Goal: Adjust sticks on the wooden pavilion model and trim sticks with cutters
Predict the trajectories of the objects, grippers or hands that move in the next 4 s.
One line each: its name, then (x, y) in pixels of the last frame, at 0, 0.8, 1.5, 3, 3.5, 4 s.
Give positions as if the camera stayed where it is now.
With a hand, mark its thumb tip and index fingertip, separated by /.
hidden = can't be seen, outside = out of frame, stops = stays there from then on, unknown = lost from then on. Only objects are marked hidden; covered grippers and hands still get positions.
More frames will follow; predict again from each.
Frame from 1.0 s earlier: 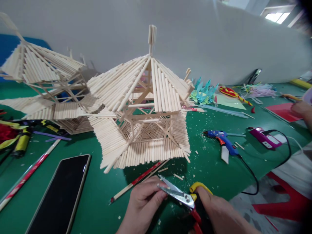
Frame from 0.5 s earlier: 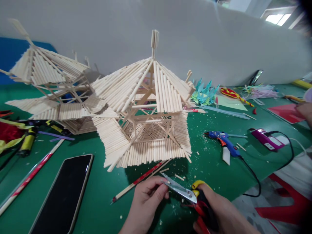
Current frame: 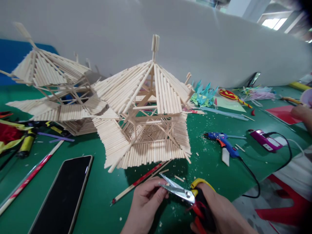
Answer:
left hand: (167, 188)/(169, 188) (165, 189)/(169, 191) (168, 189)/(170, 205) (166, 187)/(170, 191) (166, 189)/(171, 199) (167, 184)/(170, 196)
right hand: (197, 224)/(195, 197) (194, 221)/(195, 200) (196, 220)/(196, 206) (192, 219)/(194, 202) (194, 219)/(194, 203) (196, 217)/(198, 203)

